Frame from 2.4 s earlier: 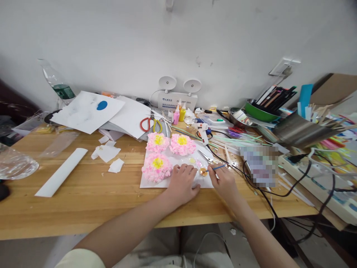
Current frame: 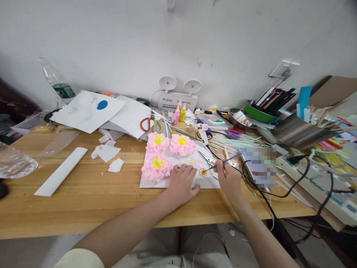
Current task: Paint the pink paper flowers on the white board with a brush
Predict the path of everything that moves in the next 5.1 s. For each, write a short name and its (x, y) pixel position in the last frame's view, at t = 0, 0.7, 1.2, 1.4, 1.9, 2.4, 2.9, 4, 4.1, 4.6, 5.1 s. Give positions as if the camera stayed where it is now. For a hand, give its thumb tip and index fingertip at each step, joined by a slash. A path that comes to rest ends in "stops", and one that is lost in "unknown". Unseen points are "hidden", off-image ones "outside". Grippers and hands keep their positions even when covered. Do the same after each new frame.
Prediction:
blue paintbrush: (222, 162) (233, 166) (231, 168) (232, 168) (231, 170) (235, 171) (243, 173) (245, 203) (249, 205) (250, 207) (240, 205)
larger white tissue piece: (108, 153) (108, 153) (108, 153) (108, 153) (108, 153) (103, 149) (158, 174) (193, 196) (192, 196) (192, 195) (196, 191)
left hand: (199, 185)/(198, 173) (198, 185)/(198, 171) (204, 194)/(201, 175) (187, 209)/(190, 193) (112, 182)/(114, 173) (98, 154)/(97, 154) (166, 181)/(163, 182) (190, 198)/(189, 198) (188, 197)/(187, 195) (193, 197)/(180, 201) (194, 197)/(188, 207)
right hand: (217, 162)/(216, 171) (231, 163)/(222, 169) (230, 165)/(220, 170) (231, 167)/(220, 169) (231, 167)/(221, 169) (237, 168)/(225, 168) (247, 168)/(237, 171) (249, 199)/(233, 198) (257, 202)/(241, 201) (254, 202)/(239, 201) (239, 201)/(226, 198)

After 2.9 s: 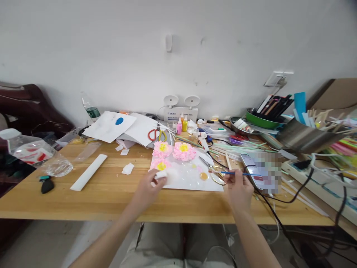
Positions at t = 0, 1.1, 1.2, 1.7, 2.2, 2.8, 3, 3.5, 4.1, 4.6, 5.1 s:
blue paintbrush: (235, 173) (228, 194) (230, 194) (231, 197) (227, 197) (228, 199) (228, 200) (236, 206) (262, 210) (244, 207) (243, 208)
larger white tissue piece: (161, 174) (188, 191) (188, 192) (187, 191) (191, 188) (190, 190) (193, 194) (197, 197) (185, 183) (192, 191) (190, 190)
left hand: (166, 178)/(165, 180) (182, 189)/(184, 192) (181, 188)/(183, 189) (185, 188)/(177, 194) (186, 189)/(183, 198) (193, 193)/(191, 188) (190, 192)/(192, 195) (196, 193)/(194, 197) (181, 183)/(181, 187) (189, 192)/(189, 186) (182, 190)/(188, 185)
right hand: (237, 168)/(231, 173) (230, 190)/(220, 191) (235, 191)/(225, 193) (234, 192)/(224, 193) (224, 193)/(216, 193) (221, 195)/(212, 195) (221, 196)/(212, 196) (230, 200)/(221, 199) (264, 205)/(250, 205) (242, 206)/(231, 200) (235, 206)/(226, 199)

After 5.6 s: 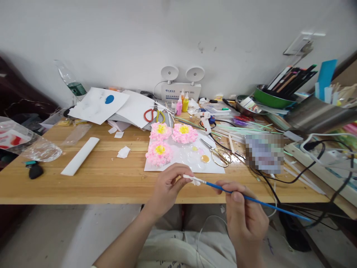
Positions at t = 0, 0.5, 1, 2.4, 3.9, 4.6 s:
blue paintbrush: (248, 198) (232, 187) (230, 218) (251, 207) (254, 169) (229, 148)
larger white tissue piece: (192, 179) (198, 193) (190, 175) (187, 173) (174, 177) (185, 180)
left hand: (191, 178)/(194, 177) (197, 192)/(199, 192) (192, 173)/(191, 174) (191, 175)/(193, 172) (178, 173)/(179, 174) (186, 181)/(189, 178)
right hand: (234, 194)/(224, 190) (236, 186)/(227, 187) (223, 213)/(216, 205) (244, 205)/(239, 199) (248, 165)/(243, 164) (218, 158)/(214, 159)

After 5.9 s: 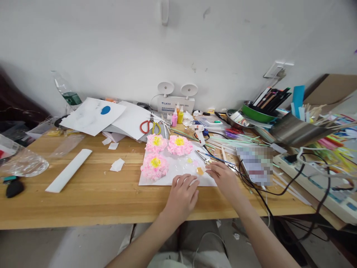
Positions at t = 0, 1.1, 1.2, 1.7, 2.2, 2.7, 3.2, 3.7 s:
larger white tissue piece: (208, 165) (199, 170) (199, 170) (198, 170) (198, 170) (198, 171) (201, 166) (201, 166)

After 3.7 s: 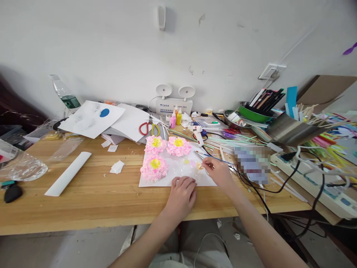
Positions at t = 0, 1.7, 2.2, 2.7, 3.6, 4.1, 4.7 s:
larger white tissue piece: (200, 166) (193, 103) hidden hidden hidden hidden hidden
right hand: (203, 165)/(200, 165) (194, 101)/(193, 100) (185, 110)/(185, 110) (201, 130)/(201, 132) (193, 138)/(194, 137) (214, 159)/(211, 160) (222, 177)/(219, 177)

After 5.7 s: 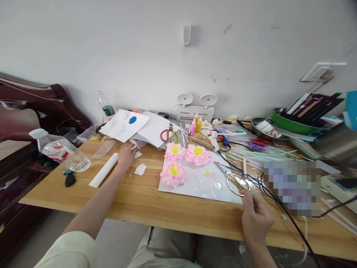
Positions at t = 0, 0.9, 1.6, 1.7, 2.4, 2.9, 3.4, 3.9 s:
smaller white tissue piece: (134, 147) (210, 210) (225, 188) (223, 188) stops
left hand: (135, 150)/(136, 147) (210, 209)/(206, 204) (211, 200)/(216, 194) (211, 199)/(217, 194) (211, 199)/(217, 195) (211, 198)/(216, 194) (212, 199)/(216, 195) (213, 196)/(217, 192)
right hand: (247, 193)/(241, 192) (212, 209)/(206, 203) (222, 187)/(220, 183) (223, 188)/(221, 186) (221, 189)/(219, 187) (222, 186)/(220, 191) (224, 189)/(219, 184) (223, 188)/(221, 190)

